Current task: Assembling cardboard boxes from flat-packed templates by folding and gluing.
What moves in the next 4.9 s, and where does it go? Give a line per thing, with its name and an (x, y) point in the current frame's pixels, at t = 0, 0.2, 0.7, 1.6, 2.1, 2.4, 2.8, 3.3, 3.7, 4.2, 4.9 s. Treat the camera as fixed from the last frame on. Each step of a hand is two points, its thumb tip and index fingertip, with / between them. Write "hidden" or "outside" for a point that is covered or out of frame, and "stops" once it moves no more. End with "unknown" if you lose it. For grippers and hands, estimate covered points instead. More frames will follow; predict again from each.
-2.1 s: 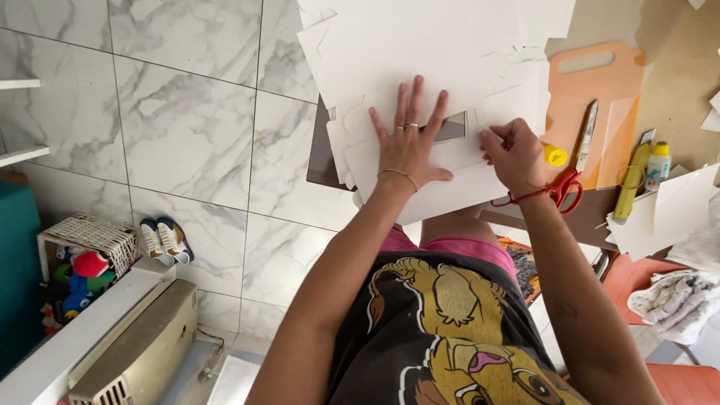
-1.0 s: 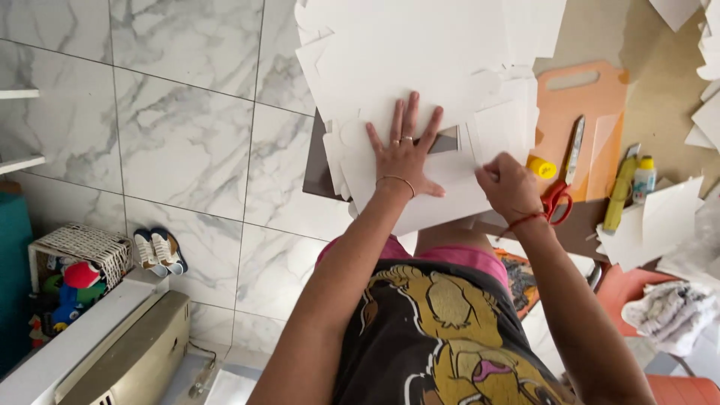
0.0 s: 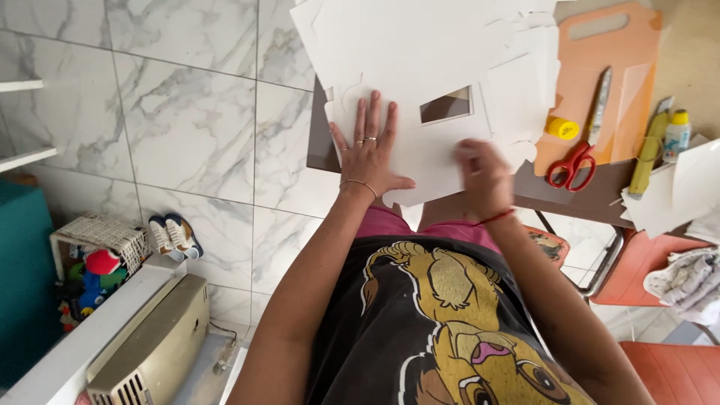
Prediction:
small white eraser: (464, 151) (479, 145) (424, 166) (497, 130) (421, 107) (402, 114) (525, 81) (397, 81) (436, 52) (423, 59) (411, 64)
left hand: (411, 188)/(395, 104) (410, 188)/(393, 102) (410, 189)/(395, 103) (412, 189)/(395, 103) (412, 188)/(387, 102) (414, 185)/(388, 101) (424, 132)/(370, 75) (418, 115)/(369, 64) (421, 114)/(367, 61) (420, 114)/(366, 63) (414, 116)/(368, 63)
right hand: (464, 148)/(466, 143) (469, 148)/(470, 140) (427, 167)/(427, 167) (494, 129)/(498, 124) (415, 112)/(412, 104) (397, 117)/(397, 109) (520, 80)/(525, 68) (393, 76)/(402, 69) (417, 56)/(426, 55) (407, 63)/(418, 65) (400, 66)/(409, 72)

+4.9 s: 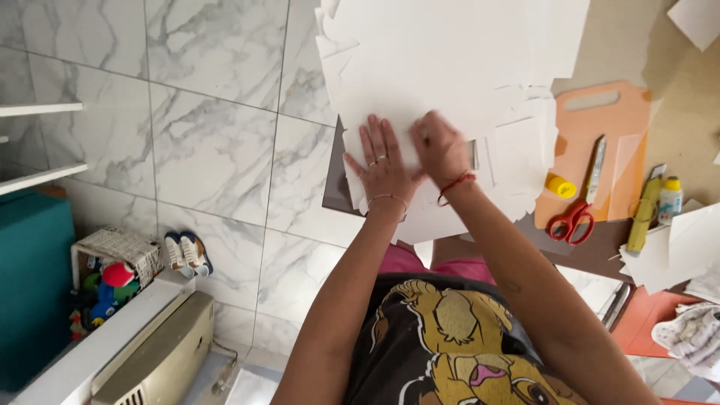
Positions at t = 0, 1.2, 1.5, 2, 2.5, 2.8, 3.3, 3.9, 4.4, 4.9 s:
small white eraser: (421, 127) (648, 199) (716, 205) outside outside outside (636, 198) (455, 138) (452, 140) (465, 141)
white cardboard box template with window: hidden hidden outside outside outside outside (509, 110) (497, 119) stops
left hand: (422, 169)/(382, 124) (468, 167)/(498, 149) outside outside outside outside (400, 133)/(404, 116) (427, 212)/(432, 127) stops
right hand: (411, 128)/(418, 134) (652, 202)/(656, 207) outside/(717, 213) outside outside outside (638, 199)/(642, 197) (453, 138)/(451, 139) (453, 138)/(453, 142) (465, 138)/(468, 137)

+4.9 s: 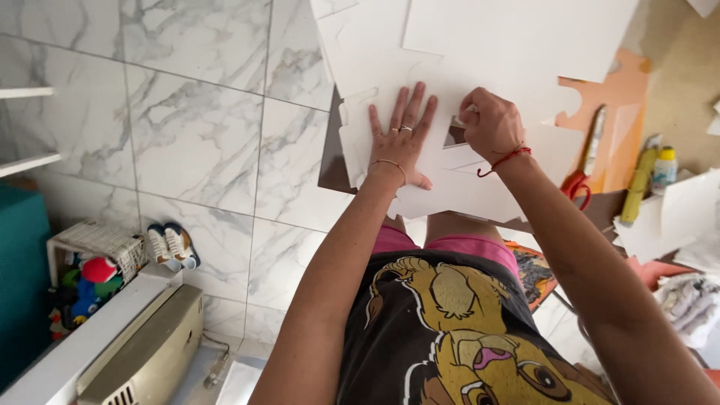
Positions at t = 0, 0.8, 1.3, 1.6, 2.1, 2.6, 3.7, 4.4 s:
small white eraser: (465, 115) (438, 160) (448, 186) (504, 189) (623, 182) (703, 171) (596, 140) (476, 146)
white cardboard box template with window: hidden hidden hidden hidden outside outside (588, 47) (554, 78)
left hand: (427, 192)/(434, 100) (427, 190)/(435, 98) (427, 185)/(434, 98) (425, 189)/(434, 98) (463, 181)/(466, 95) outside (493, 195)/(487, 194) (459, 180)/(430, 111)
right hand: (465, 112)/(467, 110) (436, 157)/(438, 159) (434, 182)/(442, 180) (494, 183)/(502, 186) (635, 184)/(629, 175) (715, 176)/(701, 167) (606, 138)/(596, 134) (469, 152)/(470, 148)

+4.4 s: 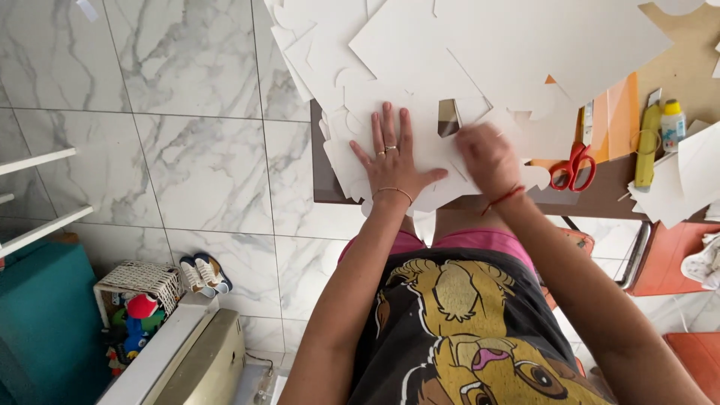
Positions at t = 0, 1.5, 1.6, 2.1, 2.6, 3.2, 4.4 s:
small white eraser: (460, 137) (500, 113) (500, 100) (486, 85) (465, 63) (457, 49) (459, 43)
right hand: (455, 144)/(455, 140) (500, 112)/(506, 105) (490, 102)/(497, 96) (481, 91)/(490, 87) (463, 66)/(474, 66) (460, 53)/(473, 62) (459, 49)/(469, 53)

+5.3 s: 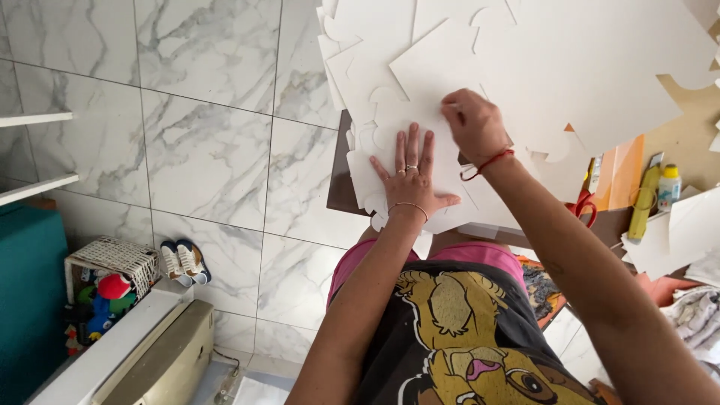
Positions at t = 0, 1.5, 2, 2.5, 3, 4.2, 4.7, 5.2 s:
small white eraser: (449, 106) (468, 84) (462, 159) (532, 172) (624, 189) (669, 196) (524, 145) (484, 130)
white cardboard box template with window: hidden hidden hidden hidden outside (591, 56) (475, 93) (461, 99)
left hand: (457, 201)/(429, 133) (457, 202)/(429, 134) (459, 199)/(430, 132) (459, 200)/(430, 132) (575, 158)/(589, 118) (422, 62)/(418, 56) (422, 157)/(419, 102) (441, 195)/(437, 118)
right hand: (454, 99)/(452, 96) (465, 92)/(461, 92) (455, 163)/(467, 168) (451, 159)/(462, 162) (623, 194)/(623, 194) (678, 200)/(672, 199) (529, 148)/(530, 137) (477, 128)/(479, 124)

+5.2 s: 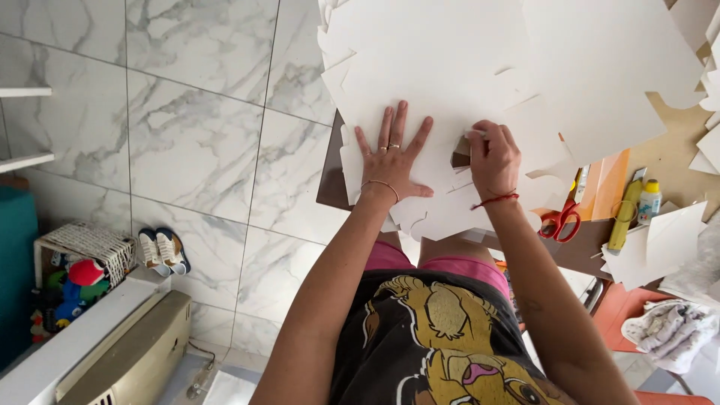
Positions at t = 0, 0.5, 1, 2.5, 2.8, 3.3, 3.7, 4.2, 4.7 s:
small white eraser: (476, 134) (463, 137) (468, 134) (449, 143) (436, 149) (454, 134) (450, 139) stops
right hand: (469, 131)/(472, 127) (467, 132)/(468, 130) (472, 127)/(473, 126) (456, 139)/(456, 142) (444, 143)/(445, 146) (451, 136)/(452, 135) (450, 139)/(451, 136) stops

